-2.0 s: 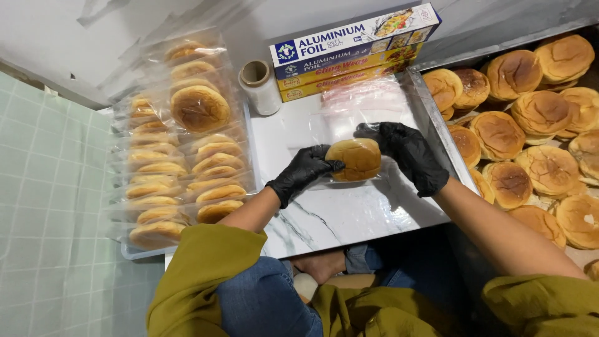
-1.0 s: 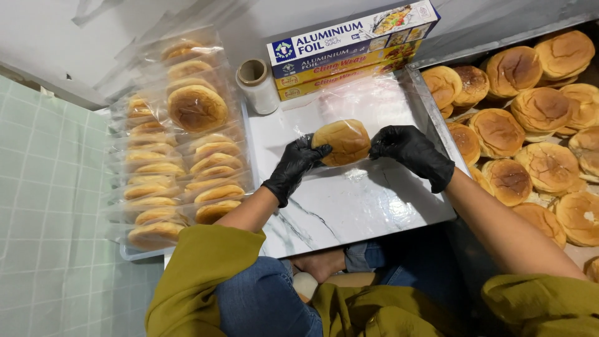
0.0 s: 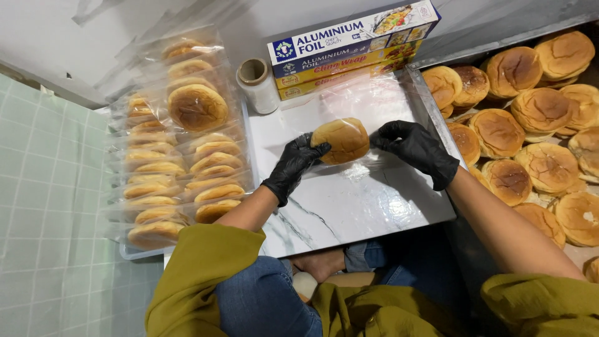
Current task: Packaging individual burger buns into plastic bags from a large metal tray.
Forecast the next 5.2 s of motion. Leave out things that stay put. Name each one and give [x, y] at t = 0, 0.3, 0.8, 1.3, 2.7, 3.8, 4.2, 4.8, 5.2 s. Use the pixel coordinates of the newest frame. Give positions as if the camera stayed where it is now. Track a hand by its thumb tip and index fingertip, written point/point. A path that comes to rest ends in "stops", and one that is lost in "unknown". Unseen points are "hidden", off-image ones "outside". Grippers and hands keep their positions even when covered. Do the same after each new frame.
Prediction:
burger bun in clear plastic bag: [341, 140] [348, 153] [353, 158] [352, 155] [351, 157] [348, 155] [345, 157] [347, 162] [348, 166]
left hand: [331, 145]/[323, 136] [336, 156]/[330, 144] [333, 148]/[339, 140] [325, 132]/[323, 127] [329, 139]/[322, 127] [318, 136]/[311, 129] [316, 136]/[310, 129] [314, 134]/[316, 133] [349, 155]/[342, 132]
right hand: [374, 144]/[375, 137] [375, 126]/[375, 115] [381, 124]/[377, 126] [379, 120]/[380, 119] [373, 127]/[374, 108] [380, 123]/[376, 120] [371, 131]/[370, 116] [372, 132]/[368, 130] [366, 134]/[362, 131]

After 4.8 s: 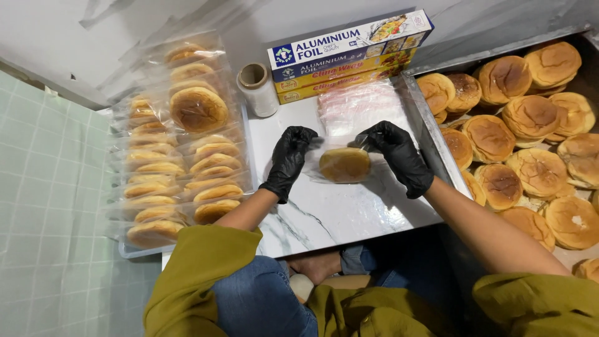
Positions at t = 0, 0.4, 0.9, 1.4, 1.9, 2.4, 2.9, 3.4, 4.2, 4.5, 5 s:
burger bun in clear plastic bag: [344, 164] [344, 176] [337, 188] [168, 249] [121, 159] [132, 140] [133, 144] [140, 153] stops
left hand: [312, 136]/[314, 135] [346, 157]/[340, 135] [336, 151]/[336, 150] [238, 105]/[235, 96] [163, 81]/[168, 90] [164, 87]/[170, 93] [173, 82]/[176, 84] [186, 86]/[178, 73] [200, 68]/[195, 67] [153, 67]/[153, 70] [152, 87]/[149, 90]
right hand: [369, 134]/[364, 133] [363, 136]/[359, 133] [359, 137]/[356, 134] [376, 135]/[358, 137] [365, 147]/[346, 149] [365, 152]/[347, 145] [365, 152]/[344, 151] [362, 151]/[344, 155] stops

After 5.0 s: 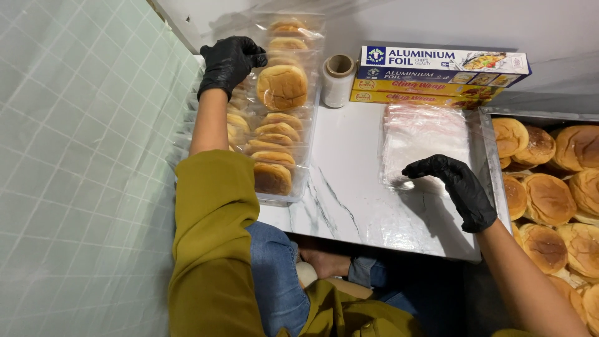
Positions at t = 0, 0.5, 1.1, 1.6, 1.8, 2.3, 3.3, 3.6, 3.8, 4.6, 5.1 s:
left hand: [260, 57]/[257, 59] [267, 29]/[256, 24] [476, 233]/[474, 187] [469, 245]/[473, 237] [463, 254]/[468, 252] [467, 216]/[470, 181] [457, 184]/[458, 203] [467, 203]/[470, 211] [463, 228]/[460, 234] [410, 101]/[412, 66] [428, 94]/[403, 79]
right hand: [438, 168]/[413, 173] [443, 166]/[418, 170] [548, 147]/[506, 123] [511, 132]/[475, 114] [483, 127]/[460, 113] [552, 132]/[523, 101] [590, 132]/[570, 97] [583, 142]/[555, 101] [597, 132]/[580, 91] [333, 205]/[332, 202] [396, 165]/[397, 167]

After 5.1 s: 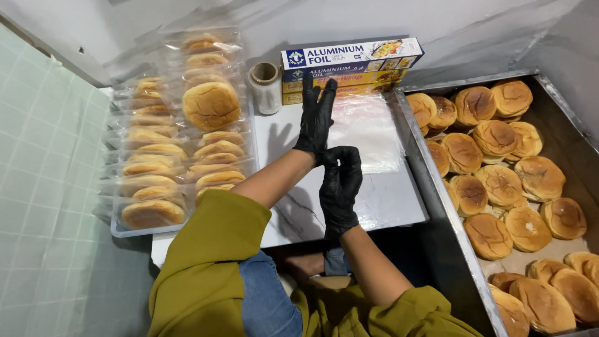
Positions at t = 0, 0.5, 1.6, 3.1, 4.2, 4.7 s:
empty clear plastic bag: hidden hidden hidden hidden [399, 117] [368, 136]
left hand: [333, 84]/[309, 73] [351, 116]/[351, 76] [297, 89]/[298, 62] [315, 103]/[324, 91] [365, 176]/[370, 175] [351, 143]/[320, 103]
right hand: [322, 156]/[323, 157] [280, 165]/[284, 157] [296, 203]/[292, 199] [307, 149]/[310, 135] [426, 108]/[428, 112] [413, 118]/[416, 116]

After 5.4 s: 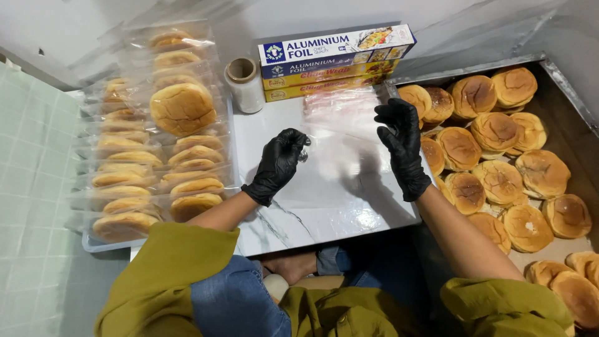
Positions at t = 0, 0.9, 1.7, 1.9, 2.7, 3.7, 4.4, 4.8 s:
empty clear plastic bag: [337, 164] [323, 184] [238, 50] [223, 39] [180, 38] [159, 32] [322, 137] [315, 170]
left hand: [307, 140]/[308, 142] [308, 161]/[307, 161] [224, 20]/[224, 14] [185, 20]/[184, 12] [133, 20]/[135, 16] [135, 16]/[142, 19] [273, 117]/[282, 125] [303, 152]/[301, 148]
right hand: [375, 127]/[391, 100] [334, 159]/[342, 124] [217, 224]/[202, 211] [223, 236]/[211, 229] outside/[152, 331] outside [348, 147]/[369, 101] [335, 155]/[334, 154]

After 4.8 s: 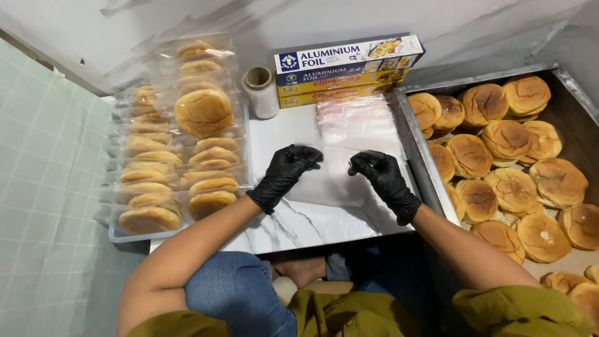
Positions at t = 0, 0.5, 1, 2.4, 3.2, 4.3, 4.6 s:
empty clear plastic bag: [330, 175] [329, 177] [324, 184] [345, 184] [356, 180] [350, 187] [371, 176]
left hand: [320, 157]/[318, 153] [320, 162]/[310, 161] [339, 173]/[325, 160] [326, 169]/[323, 158] [326, 176]/[331, 168] [328, 172]/[331, 144] [283, 145]/[327, 150]
right hand: [351, 161]/[350, 160] [359, 157]/[356, 154] [324, 215]/[340, 153] [371, 153]/[373, 146] [378, 151]/[374, 149] [380, 158]/[374, 160] [379, 154]/[370, 156]

